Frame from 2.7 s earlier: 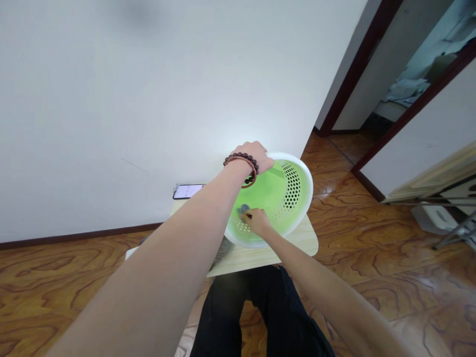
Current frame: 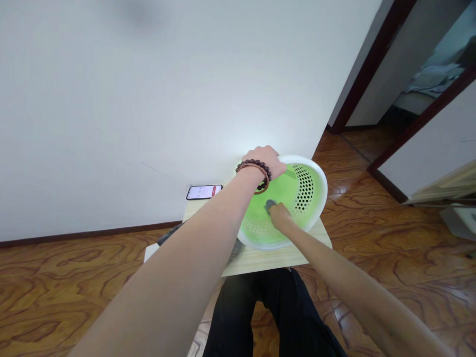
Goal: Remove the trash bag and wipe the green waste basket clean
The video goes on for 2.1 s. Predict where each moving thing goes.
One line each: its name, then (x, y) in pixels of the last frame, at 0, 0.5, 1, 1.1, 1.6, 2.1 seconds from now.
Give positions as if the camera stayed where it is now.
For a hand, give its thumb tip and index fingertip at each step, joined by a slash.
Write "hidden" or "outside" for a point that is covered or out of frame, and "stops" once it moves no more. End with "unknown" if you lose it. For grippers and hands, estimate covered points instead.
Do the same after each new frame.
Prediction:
green waste basket with white rim: (281, 201) (281, 201) (273, 213) (275, 213) (277, 202) (276, 199)
small gray wiping cloth: (270, 205) (274, 203) (285, 199) (286, 203) (282, 203) (275, 202)
left hand: (281, 168)/(278, 163) (288, 166)/(277, 161) (244, 185)/(237, 159) (253, 180)/(238, 156) (273, 162)/(271, 147) (273, 158)/(260, 152)
right hand: (272, 213)/(266, 214) (280, 212)/(277, 215) (287, 214)/(284, 213) (287, 217)/(284, 216) (286, 214)/(283, 212) (279, 212)/(276, 210)

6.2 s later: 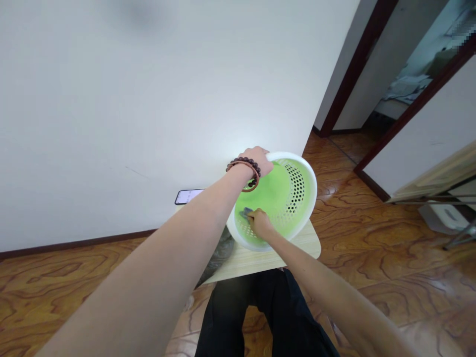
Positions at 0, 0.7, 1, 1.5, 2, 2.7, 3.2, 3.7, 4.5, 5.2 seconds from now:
small gray wiping cloth: (246, 213) (246, 214) (243, 210) (268, 202) (271, 200) (242, 213) (241, 213) (256, 212) (249, 208) (243, 204)
right hand: (255, 216)/(252, 217) (252, 215)/(249, 219) (247, 217)/(245, 220) (267, 210)/(267, 210) (272, 208)/(269, 209) (247, 213)/(244, 216) (245, 218)/(240, 216) (259, 211)/(258, 213) unknown

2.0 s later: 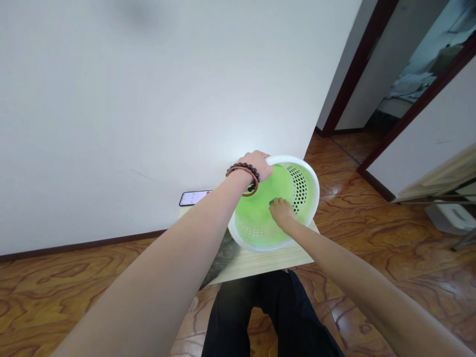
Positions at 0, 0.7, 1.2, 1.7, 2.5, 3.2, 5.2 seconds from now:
small gray wiping cloth: (272, 202) (243, 216) (242, 215) (257, 214) (250, 210) (245, 206) hidden
left hand: (267, 171)/(271, 164) (266, 170)/(269, 164) (266, 170)/(269, 165) (268, 171)/(271, 163) (267, 171)/(270, 165) (267, 172)/(271, 165) (268, 175)/(263, 172)
right hand: (273, 210)/(270, 211) (248, 215)/(246, 219) (247, 220)/(241, 218) (260, 213)/(259, 216) unknown

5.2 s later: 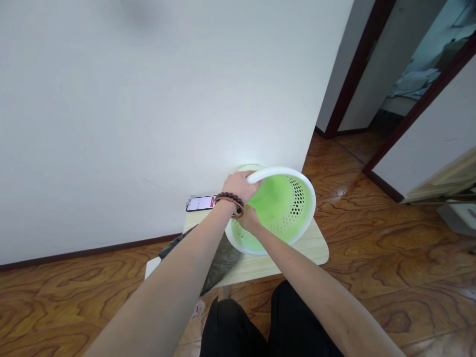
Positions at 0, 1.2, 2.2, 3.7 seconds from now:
green waste basket with white rim: (271, 210) (262, 204) (264, 214) (267, 207)
left hand: (262, 181)/(258, 178) (249, 167)/(253, 156) (245, 182)/(251, 168) (247, 181)/(254, 166)
right hand: (237, 214)/(237, 214) (257, 226)/(252, 226) (262, 219)/(258, 220) unknown

